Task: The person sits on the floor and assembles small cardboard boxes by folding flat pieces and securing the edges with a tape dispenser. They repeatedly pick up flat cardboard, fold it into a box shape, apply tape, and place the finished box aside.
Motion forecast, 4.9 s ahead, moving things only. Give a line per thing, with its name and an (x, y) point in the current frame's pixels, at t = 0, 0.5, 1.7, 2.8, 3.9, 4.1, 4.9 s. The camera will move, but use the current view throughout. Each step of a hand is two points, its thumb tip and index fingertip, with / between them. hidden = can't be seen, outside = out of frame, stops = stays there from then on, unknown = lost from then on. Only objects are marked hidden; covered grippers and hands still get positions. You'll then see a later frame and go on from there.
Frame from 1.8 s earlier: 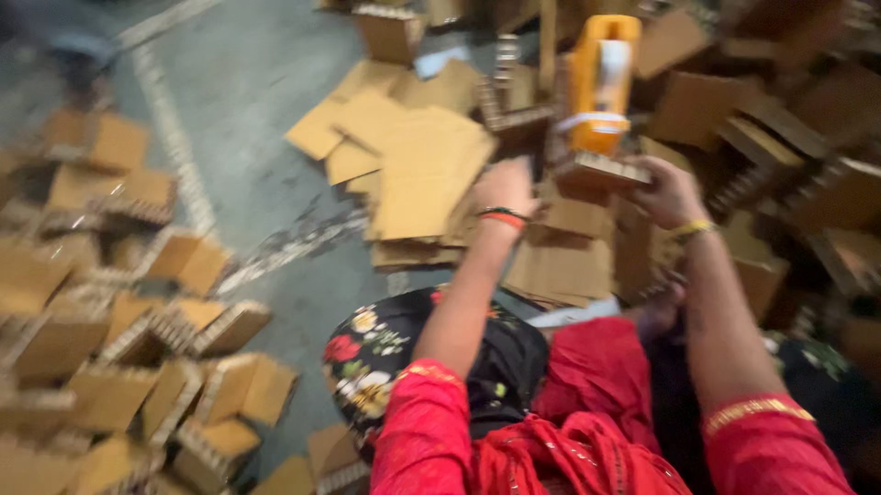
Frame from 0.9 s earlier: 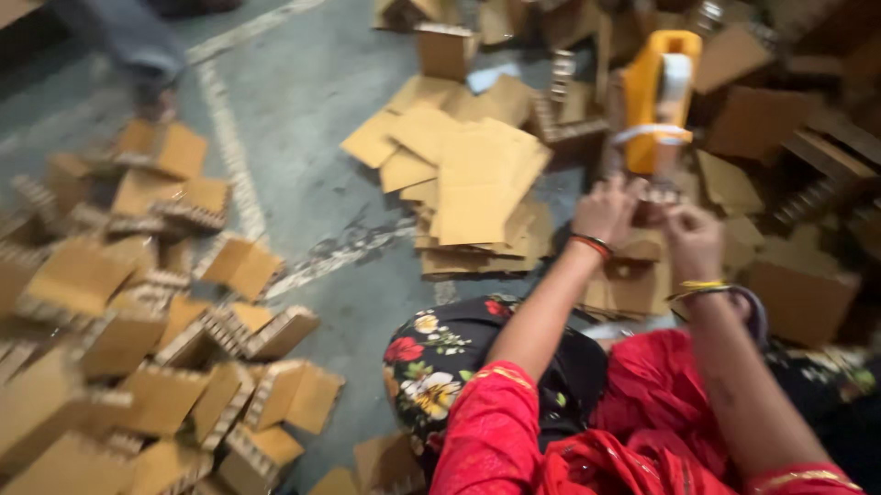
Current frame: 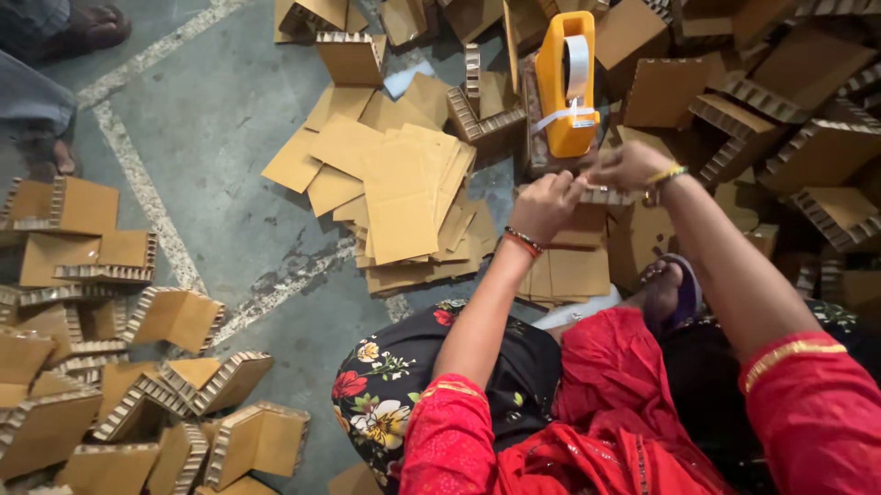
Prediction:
honeycomb cardboard corner piece: (592, 209) (578, 185) (588, 180) (608, 194) hidden hidden hidden
honeycomb cardboard corner piece: (666, 92) (666, 92) (666, 92) (666, 92) (651, 87) (644, 112) (587, 257)
left hand: (570, 193)/(579, 179) (558, 189)/(574, 167) (564, 186)/(572, 161) (576, 187)/(594, 163) (567, 230)/(558, 176) (561, 236)/(555, 177) (545, 215)/(547, 179)
right hand: (591, 179)/(594, 175) (589, 187)/(584, 154) (584, 92)/(592, 105) (603, 154)/(601, 158) (656, 106)/(668, 47) (658, 117)/(664, 99) (590, 243)/(597, 221)

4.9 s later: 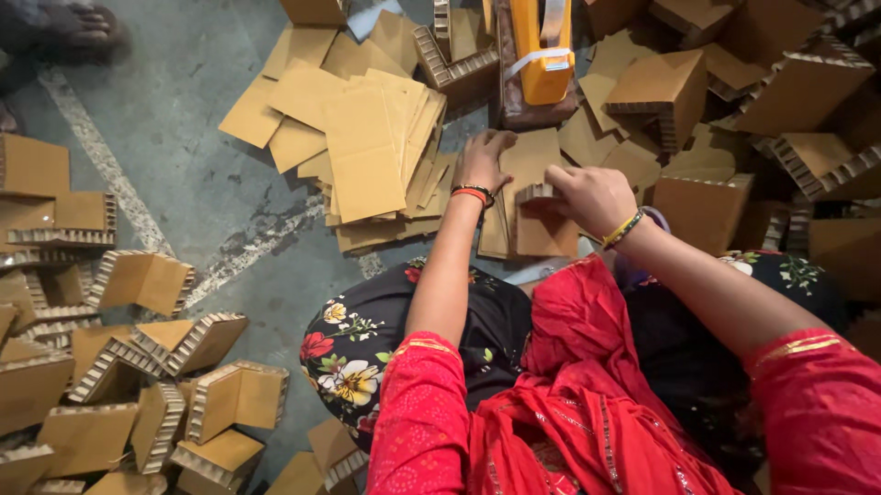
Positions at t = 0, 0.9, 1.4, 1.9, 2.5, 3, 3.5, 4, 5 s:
honeycomb cardboard corner piece: (546, 220) (522, 210) (523, 189) (511, 189) (522, 194) (524, 201) (518, 195) (531, 154) (536, 154)
small flat cardboard sheet: hidden hidden (601, 169) (592, 166) (522, 205) (527, 212) hidden hidden hidden
long creased cardboard sheet: (533, 172) (550, 142) hidden hidden hidden hidden hidden hidden hidden
left hand: (510, 177)/(512, 138) (519, 203)/(522, 172) (501, 178)/(523, 155) (490, 179)/(514, 159) (497, 174)/(515, 154) (510, 177)/(521, 157) (506, 187)/(522, 159) (505, 141)/(523, 114) (512, 140)/(527, 118)
right hand: (550, 206)/(557, 183) (517, 202)/(516, 177) (586, 162)/(585, 143) (654, 127)/(649, 127) (559, 184)/(552, 164) (530, 205)/(545, 167) (514, 187)/(524, 165) (538, 50)/(547, 58) (540, 85)/(547, 91)

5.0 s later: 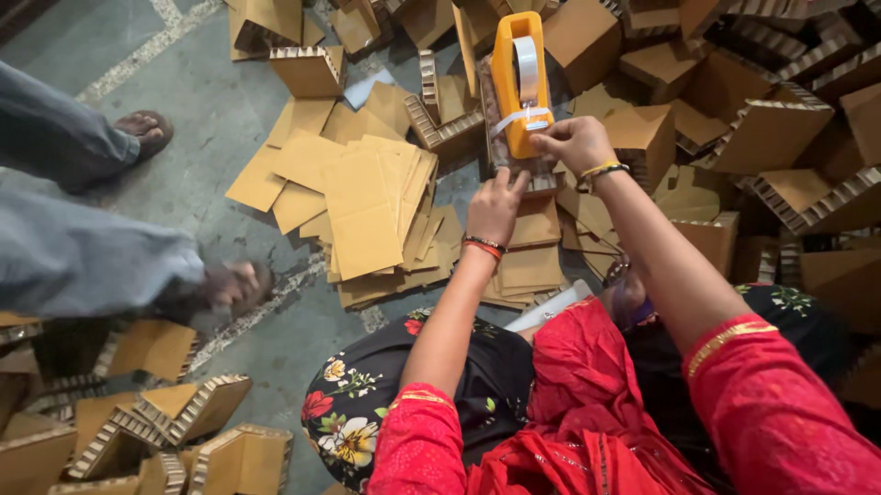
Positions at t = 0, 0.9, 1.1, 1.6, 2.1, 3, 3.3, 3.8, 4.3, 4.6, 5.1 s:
honeycomb cardboard corner piece: (534, 203) (530, 173) (498, 159) (531, 198) (540, 194) (540, 195) (555, 196) (534, 193) (542, 189) (544, 186) (548, 185)
left hand: (511, 192)/(524, 172) (507, 183)/(500, 174) (491, 183)/(464, 178) (519, 200)/(520, 168) (515, 191)/(531, 169) (513, 187)/(534, 168) (533, 202)/(550, 189) (522, 195)/(526, 162) stops
right hand: (534, 141)/(541, 146) (576, 143)/(551, 156) (519, 189)/(543, 150) (538, 196)/(537, 172) (540, 106)/(552, 117) (541, 140)/(544, 140) (562, 174)/(559, 167) (543, 199)/(539, 174) (547, 102)/(550, 103) (559, 140)/(555, 152) (545, 185)/(565, 166)

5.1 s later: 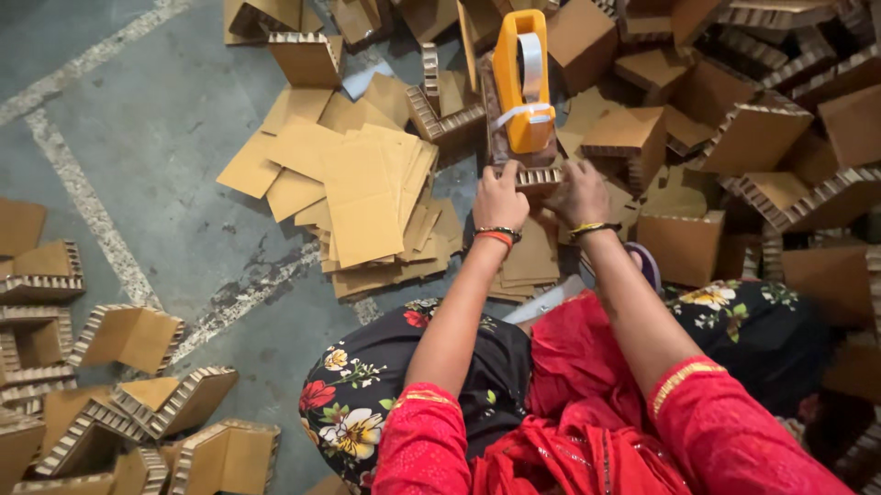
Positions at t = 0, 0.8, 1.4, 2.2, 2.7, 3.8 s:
honeycomb cardboard corner piece: (538, 188) (567, 192) hidden hidden hidden hidden
honeycomb cardboard corner piece: (626, 144) (626, 144) (626, 144) (541, 244) (529, 253) (521, 229)
long creased cardboard sheet: (526, 254) (526, 254) (526, 254) (526, 254) (515, 201) hidden
left hand: (514, 193)/(515, 163) (553, 201)/(562, 191) (495, 199)/(490, 182) (501, 220)/(484, 174) (505, 206)/(484, 179) (491, 208)/(503, 197)
right hand: (535, 189)/(554, 171) (570, 177)/(564, 164) (605, 75)/(606, 46) (555, 235)/(548, 199) (542, 235)/(529, 224) (658, 123)/(702, 103)

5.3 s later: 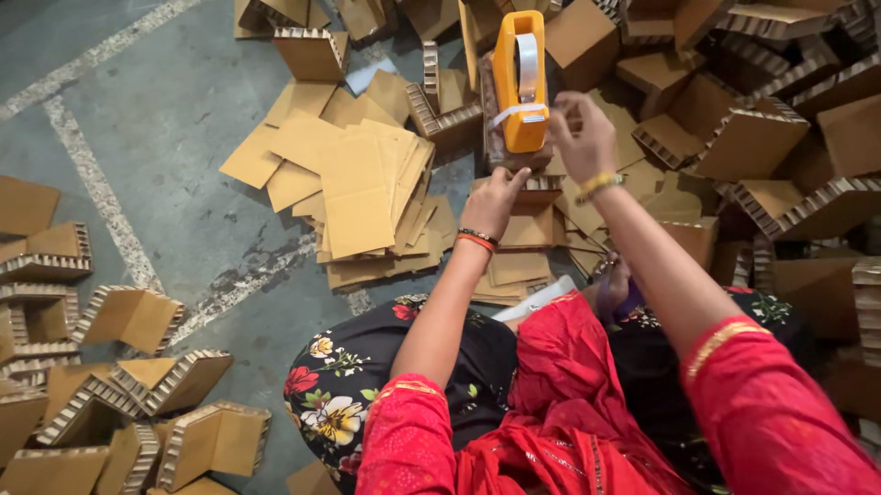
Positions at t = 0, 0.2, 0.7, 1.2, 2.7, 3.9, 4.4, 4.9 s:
honeycomb cardboard corner piece: (534, 206) (531, 207) (536, 200) (535, 198) (538, 201) (545, 197) (553, 201) (545, 200)
left hand: (504, 194)/(526, 171) (501, 195)/(530, 169) (511, 186)/(533, 168) (517, 184)/(530, 170) (509, 190)/(531, 167) (514, 182)/(530, 166) (526, 195)/(541, 180) (529, 195)/(540, 169)
right hand: (553, 115)/(559, 106) (534, 100)/(541, 109) (544, 196)/(561, 208) (535, 149)/(539, 150) (567, 127)/(566, 122) (548, 146)/(564, 148) (554, 172)/(559, 171) (549, 205)/(546, 174)

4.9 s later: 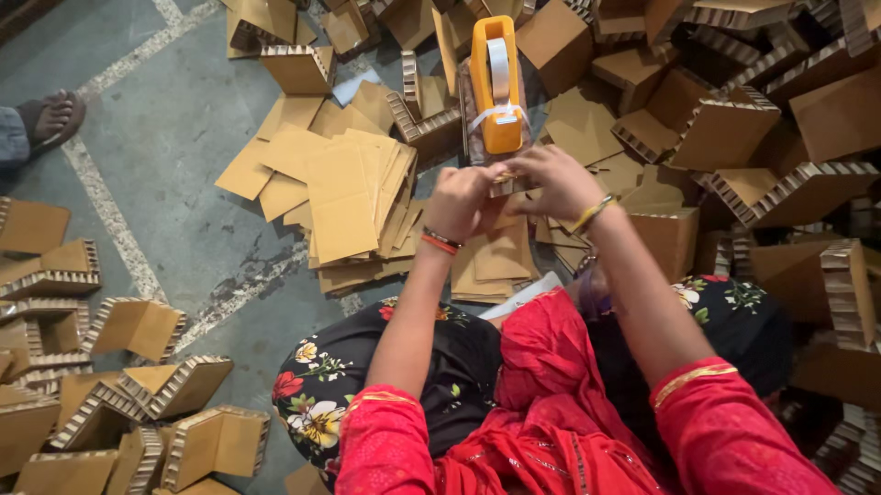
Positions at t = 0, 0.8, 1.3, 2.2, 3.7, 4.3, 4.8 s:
honeycomb cardboard corner piece: (504, 195) (470, 185) (471, 192) (517, 211) (695, 111) stops
honeycomb cardboard corner piece: (721, 132) (721, 132) (721, 132) (721, 132) (489, 222) (500, 261) (491, 252)
long creased cardboard sheet: (504, 250) (504, 250) (504, 250) (504, 250) (504, 250) (504, 250) (484, 199)
left hand: (494, 191)/(501, 165) (493, 189)/(493, 166) (498, 185)/(497, 164) (515, 208)/(524, 184) (478, 215)/(459, 171) (480, 223)/(454, 178) (484, 216)/(470, 207)
right hand: (517, 200)/(511, 170) (512, 126)/(521, 139) (521, 197)/(538, 173) (535, 182)/(521, 179) (536, 251)/(529, 241) (511, 239)/(502, 224) (502, 228)/(482, 198)

